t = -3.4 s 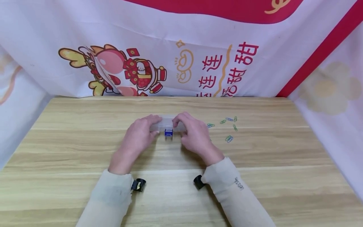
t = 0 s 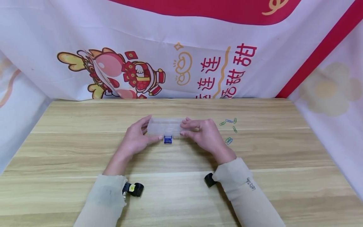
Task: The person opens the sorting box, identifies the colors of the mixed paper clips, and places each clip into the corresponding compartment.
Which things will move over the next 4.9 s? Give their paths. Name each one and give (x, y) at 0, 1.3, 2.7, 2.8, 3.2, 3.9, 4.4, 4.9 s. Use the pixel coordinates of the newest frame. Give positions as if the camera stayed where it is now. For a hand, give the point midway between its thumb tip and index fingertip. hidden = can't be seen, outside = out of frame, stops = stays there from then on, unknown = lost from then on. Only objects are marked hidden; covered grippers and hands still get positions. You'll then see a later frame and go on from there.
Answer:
right hand: (178, 130) (187, 111) (194, 116) (198, 117) (213, 124) (211, 129) (206, 133) (206, 138)

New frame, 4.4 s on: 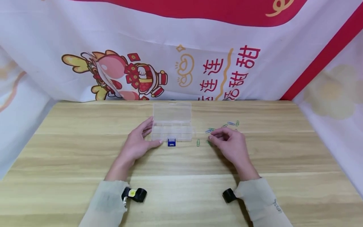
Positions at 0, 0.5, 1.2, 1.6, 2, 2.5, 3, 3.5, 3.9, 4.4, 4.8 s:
green paper clip: (210, 143) (209, 144) (208, 143) (207, 144) (206, 143) (199, 137) (195, 135) (193, 132) (191, 134) (188, 136) (188, 136)
right hand: (208, 135) (208, 140) (208, 144) (207, 144) (205, 141) (198, 138) (195, 136) (192, 134) (190, 133) (193, 132) (199, 138)

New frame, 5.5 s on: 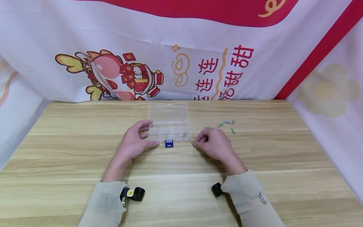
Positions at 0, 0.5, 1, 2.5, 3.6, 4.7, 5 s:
green paper clip: (192, 143) (194, 140) (195, 137) (188, 133) stops
right hand: (193, 143) (194, 140) (195, 138) (188, 134) (193, 132) (232, 132) (232, 132)

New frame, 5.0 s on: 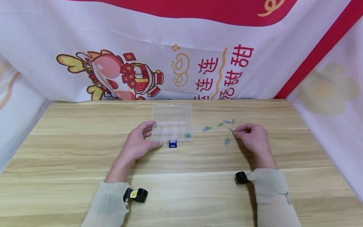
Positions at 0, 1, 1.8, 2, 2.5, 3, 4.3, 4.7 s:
green paper clip: (231, 131) (226, 130) (196, 130) (191, 131) stops
right hand: (232, 132) (227, 130) (197, 131) (193, 132) (192, 133) (191, 134) (193, 130) (209, 123)

